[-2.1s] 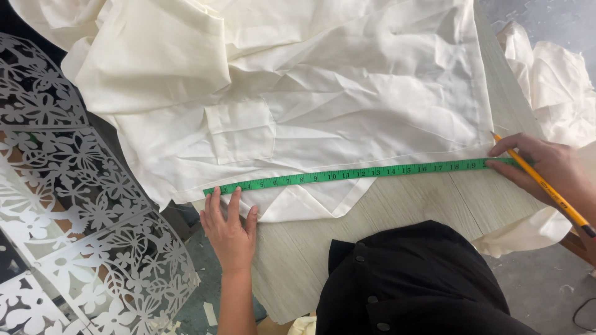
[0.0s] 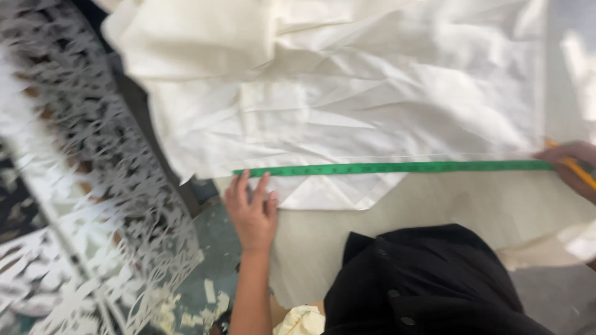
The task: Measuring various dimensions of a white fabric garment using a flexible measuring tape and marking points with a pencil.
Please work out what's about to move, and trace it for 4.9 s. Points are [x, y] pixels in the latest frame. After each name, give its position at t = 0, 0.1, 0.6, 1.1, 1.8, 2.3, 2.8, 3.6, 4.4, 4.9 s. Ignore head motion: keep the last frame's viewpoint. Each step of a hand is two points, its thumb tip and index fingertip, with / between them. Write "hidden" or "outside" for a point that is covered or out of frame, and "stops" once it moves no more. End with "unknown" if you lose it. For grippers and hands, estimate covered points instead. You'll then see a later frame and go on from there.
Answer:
green measuring tape: [400, 167] [396, 168] [401, 170] [393, 165] [391, 166] [402, 163] [414, 162] [413, 168] [394, 172] [396, 173]
yellow pencil: [575, 167] [583, 183] [578, 194] [495, 155] [319, 159] [373, 165] [393, 165] [386, 175] [454, 179] [461, 184]
left hand: [273, 192]/[268, 175] [273, 191]/[265, 176] [283, 174]/[258, 176] [285, 174]/[257, 176] [291, 174]/[258, 176] [292, 175]/[258, 174] [309, 173]/[256, 169] stops
right hand: [551, 160]/[539, 158] [550, 167]/[540, 157] [545, 168]/[539, 156] [449, 133]/[443, 126] [287, 171]/[290, 169] [327, 170]/[325, 162] [347, 167]/[348, 164] [346, 173]/[347, 169] [404, 171]/[402, 164] [410, 170]/[408, 162]

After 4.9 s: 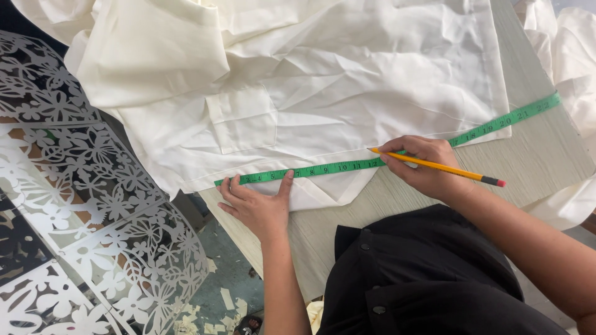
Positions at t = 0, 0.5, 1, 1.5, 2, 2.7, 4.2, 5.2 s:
white collared shirt: [293, 93] [293, 93] [293, 93] [293, 93] [293, 93] [293, 93] [355, 98] [362, 98]
green measuring tape: [377, 163] [377, 163] [388, 155] [386, 161] [386, 161] [391, 167] [430, 107] hidden
yellow pencil: [438, 167] [439, 166] [495, 157] [541, 158] [530, 153] [534, 170] [498, 133] outside
left hand: [294, 175]/[238, 177] [295, 175]/[238, 177] [295, 175]/[238, 177] [292, 174]/[240, 178] [292, 175]/[240, 179] [291, 176]/[241, 176] [182, 216]/[172, 203] [188, 136]/[127, 128]
right hand: [386, 159]/[383, 151] [386, 162]/[386, 158] [429, 141]/[428, 133] [465, 152]/[459, 146] [457, 150]/[451, 146] [457, 150]/[442, 144] [441, 95]/[430, 87] outside

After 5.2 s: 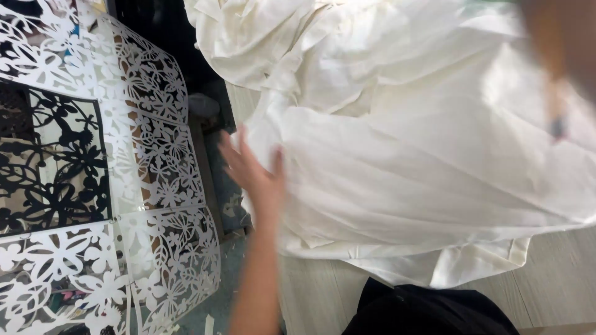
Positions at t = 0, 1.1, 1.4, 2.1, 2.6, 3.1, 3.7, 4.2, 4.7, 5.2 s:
white collared shirt: [419, 163] [404, 179] [420, 184] [397, 177] [397, 177] [397, 177] [407, 179] [414, 176] [414, 176] [416, 171]
green measuring tape: hidden [479, 171] [435, 211] [446, 220] [444, 222] [447, 224] [425, 213] [432, 214] [452, 223] [437, 181]
yellow pencil: [554, 84] [536, 190] [410, 237] [391, 249] [389, 250] [399, 248] outside outside outside [392, 113]
left hand: [281, 148]/[243, 129] [281, 203]/[280, 195] [354, 269]/[329, 232] [345, 255]/[331, 231] [355, 258]/[326, 231] [352, 259]/[320, 232] [337, 260]/[309, 233] [334, 261]/[307, 234] [332, 252]/[331, 248] [342, 183]/[342, 177]
right hand: [446, 38]/[474, 30] [471, 187]/[494, 194] [345, 226]/[348, 226] [362, 225]/[365, 222] [358, 228]/[361, 226] [368, 230]/[371, 222] [570, 199]/[561, 193] [575, 199]/[594, 196] [554, 150]/[568, 145] [359, 86]/[353, 80]

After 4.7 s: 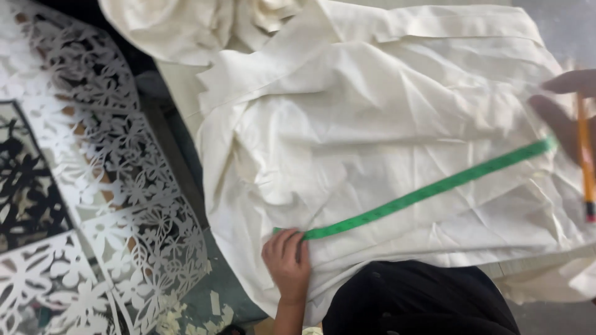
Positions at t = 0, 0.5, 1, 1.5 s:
green measuring tape: [424, 194] [405, 151] [392, 158] [394, 153]
yellow pencil: [586, 154] [351, 81] [367, 91] [363, 88]
left hand: [305, 238]/[304, 234] [307, 165]/[307, 158] [305, 124]/[311, 125] [312, 119]/[316, 122]
right hand: [526, 102]/[540, 95] [310, 53]/[304, 45] [317, 86]/[317, 79] [316, 90]/[319, 86]

